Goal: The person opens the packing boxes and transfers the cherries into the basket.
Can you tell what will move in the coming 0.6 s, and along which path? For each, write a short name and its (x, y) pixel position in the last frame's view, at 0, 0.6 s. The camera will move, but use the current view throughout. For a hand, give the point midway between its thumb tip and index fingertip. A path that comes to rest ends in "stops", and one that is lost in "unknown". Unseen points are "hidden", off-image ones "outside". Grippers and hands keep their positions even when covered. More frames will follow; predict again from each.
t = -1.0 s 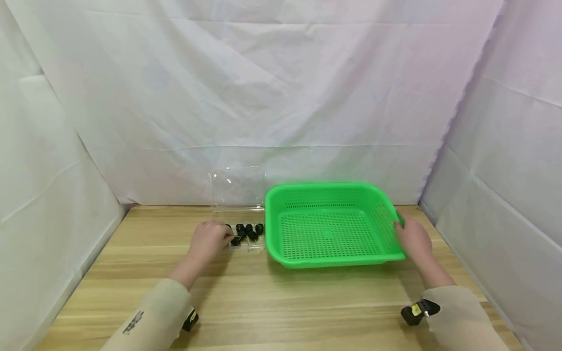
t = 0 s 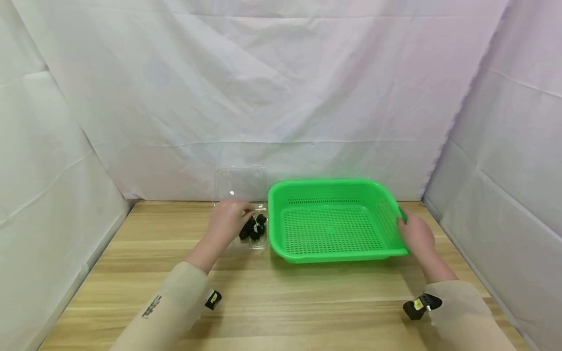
pair of dark cherries: (247, 229) (276, 209)
left hand: (253, 213) (275, 201)

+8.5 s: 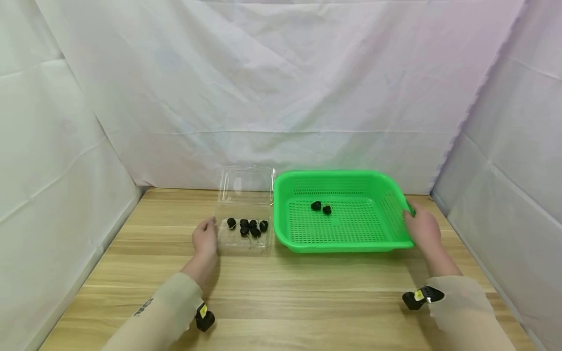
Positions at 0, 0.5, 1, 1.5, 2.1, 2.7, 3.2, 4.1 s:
clear plastic clamshell box: (246, 209) (246, 209) (247, 207) (247, 199) (249, 192) (246, 192) (247, 199) (249, 194)
left hand: (211, 222) (211, 222) (211, 219) (213, 213) (217, 208) (213, 206) (217, 208) (220, 204)
right hand: (410, 205) (410, 205) (410, 205) (410, 204) (411, 204) (411, 202) (412, 203) (346, 197)

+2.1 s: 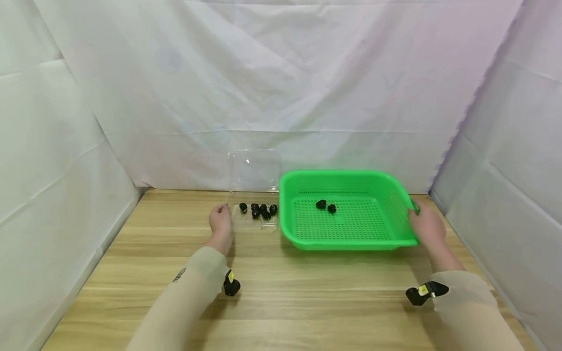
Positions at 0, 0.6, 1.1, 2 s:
right hand: (415, 204) (415, 202) (416, 203) (351, 196)

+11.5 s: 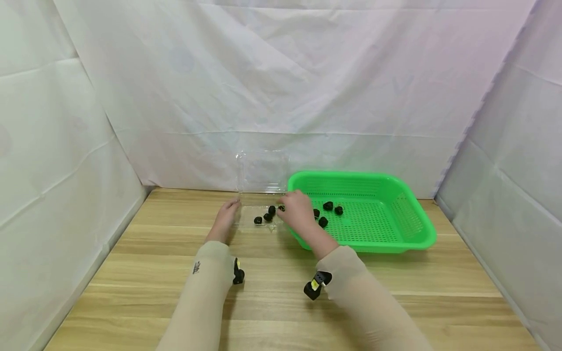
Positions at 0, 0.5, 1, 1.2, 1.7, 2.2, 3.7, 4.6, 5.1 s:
pair of dark cherries: (277, 210) (277, 210) (271, 210) (271, 210) (271, 210) (270, 209) (283, 207) (321, 211) (341, 214)

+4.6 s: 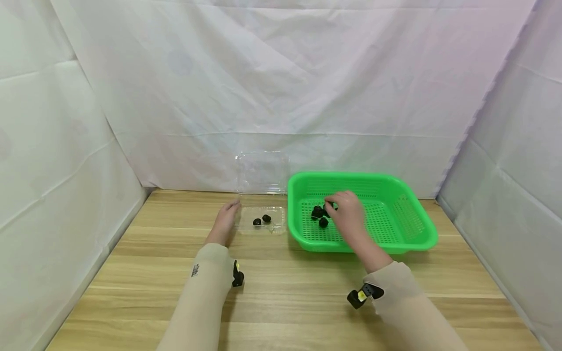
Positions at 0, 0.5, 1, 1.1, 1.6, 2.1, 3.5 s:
pair of dark cherries: (321, 212) (342, 214) (345, 218) (346, 219) (343, 222) stops
right hand: (326, 201) (345, 205) (348, 209) (348, 210) (347, 214) (346, 215) (347, 210)

